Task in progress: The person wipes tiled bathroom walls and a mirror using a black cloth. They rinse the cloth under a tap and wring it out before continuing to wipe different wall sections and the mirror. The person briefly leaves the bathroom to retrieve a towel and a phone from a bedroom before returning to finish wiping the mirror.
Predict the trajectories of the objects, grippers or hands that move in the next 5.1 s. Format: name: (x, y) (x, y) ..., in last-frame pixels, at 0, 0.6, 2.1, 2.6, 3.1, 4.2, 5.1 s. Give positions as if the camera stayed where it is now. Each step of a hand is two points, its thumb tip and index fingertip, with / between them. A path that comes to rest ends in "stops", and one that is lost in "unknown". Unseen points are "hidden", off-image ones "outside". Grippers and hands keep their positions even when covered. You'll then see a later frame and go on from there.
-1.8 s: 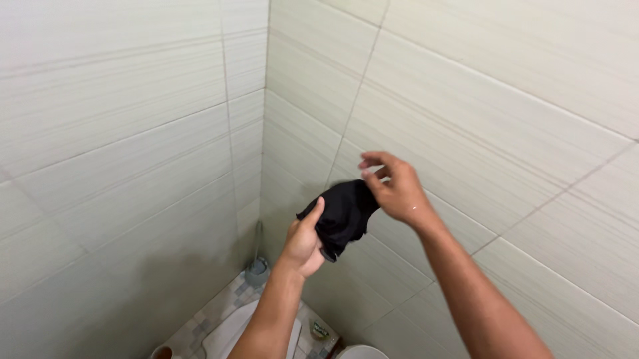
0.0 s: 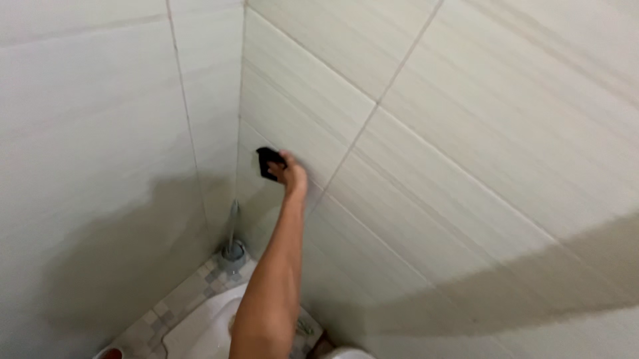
black cloth: (270, 163) (388, 246) outside outside outside hidden hidden
left hand: (285, 150)/(270, 161) (424, 255)/(386, 252) outside outside outside unknown

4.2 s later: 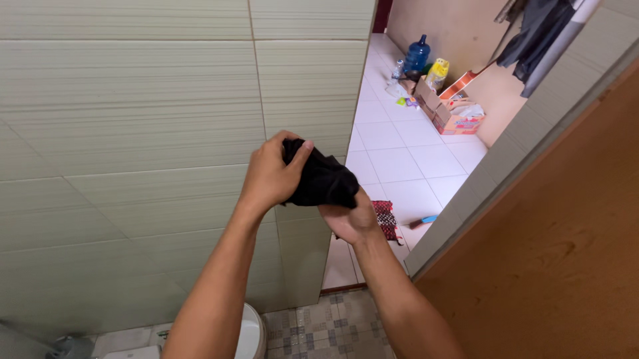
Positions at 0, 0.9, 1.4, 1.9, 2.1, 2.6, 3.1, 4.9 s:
black cloth: (319, 179) outside (96, 101) (6, 166) outside outside outside outside
left hand: (309, 145)/(302, 149) (47, 154)/(16, 132) outside outside outside outside outside outside
right hand: (341, 175)/(321, 161) outside (75, 130)/(89, 103) outside outside outside outside outside

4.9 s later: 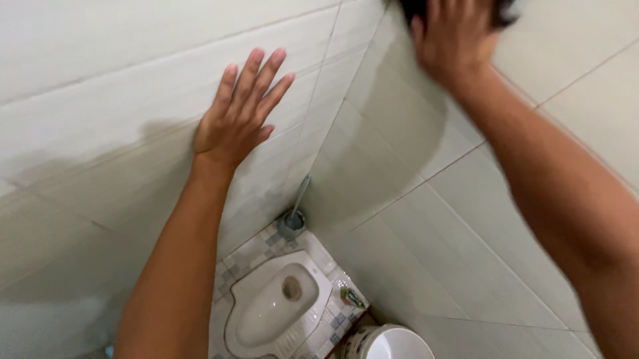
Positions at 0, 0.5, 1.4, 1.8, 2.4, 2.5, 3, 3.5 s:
black cloth: (457, 10) (342, 148) (531, 271) outside outside outside hidden hidden
left hand: (270, 120)/(293, 69) (268, 128)/(282, 88) (366, 261)/(361, 208) outside outside outside unknown
right hand: (400, 38)/outside (347, 161)/(336, 141) (529, 289)/(520, 260) outside outside outside unknown

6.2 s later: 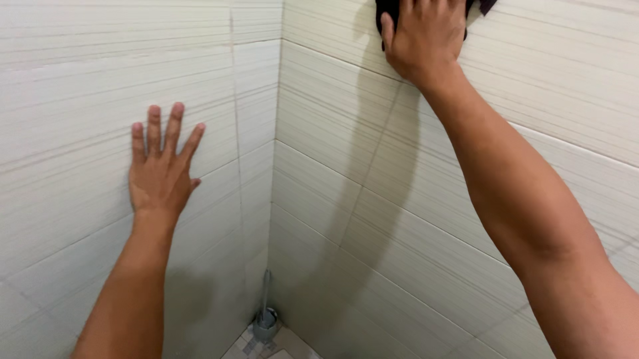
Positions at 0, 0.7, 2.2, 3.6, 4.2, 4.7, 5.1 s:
black cloth: (431, 10) (302, 105) outside hidden hidden hidden hidden
left hand: (199, 182)/(201, 123) (194, 178)/(202, 122) outside unknown
right hand: (390, 18)/outside (286, 128)/(284, 95) outside unknown

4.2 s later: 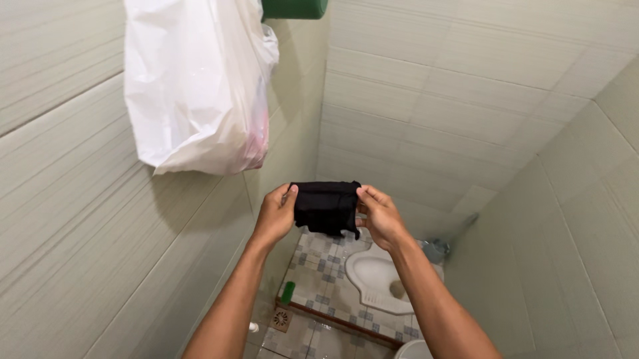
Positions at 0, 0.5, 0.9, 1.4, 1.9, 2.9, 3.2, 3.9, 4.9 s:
black cloth: (326, 207) (334, 236) (339, 320) (296, 344) (261, 333) (250, 333) (253, 335) (257, 337) (307, 314)
orange tap handle: hidden hidden (231, 339) (231, 339) (231, 323) (231, 323) (231, 324) (234, 336) (234, 336)
left hand: (296, 187)/(301, 197) (323, 223)/(309, 213) (344, 311)/(326, 301) (293, 353)/(285, 345) (228, 340)/(223, 321) (236, 335)/(226, 321) (236, 336)/(226, 323) (249, 346)/(231, 340) (301, 327)/(299, 325)
right hand: (360, 188)/(353, 197) (366, 225)/(353, 227) (355, 298)/(339, 311) (298, 322)/(291, 326) (266, 319)/(257, 321) (252, 321)/(245, 323) (258, 315)/(253, 325) (255, 319)/(252, 328) (308, 293)/(301, 308)

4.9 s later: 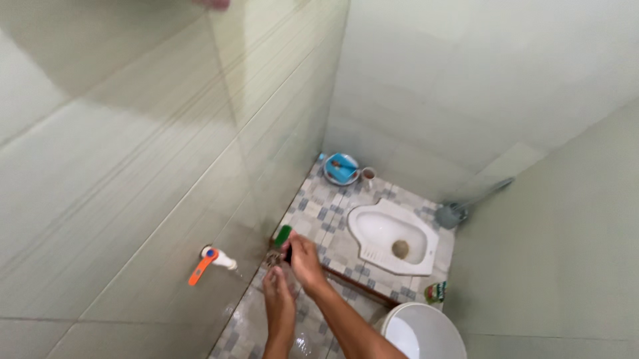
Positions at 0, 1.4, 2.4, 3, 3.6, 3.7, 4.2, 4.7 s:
black cloth: (288, 254) hidden outside outside outside outside outside (465, 305)
left hand: (278, 269)/(278, 267) (389, 193)/(399, 191) outside (195, 334)/(227, 316) outside outside unknown
right hand: (292, 230)/(282, 246) (423, 233)/(403, 220) outside/(417, 331) outside/(437, 331) outside outside outside (508, 255)/(496, 254)

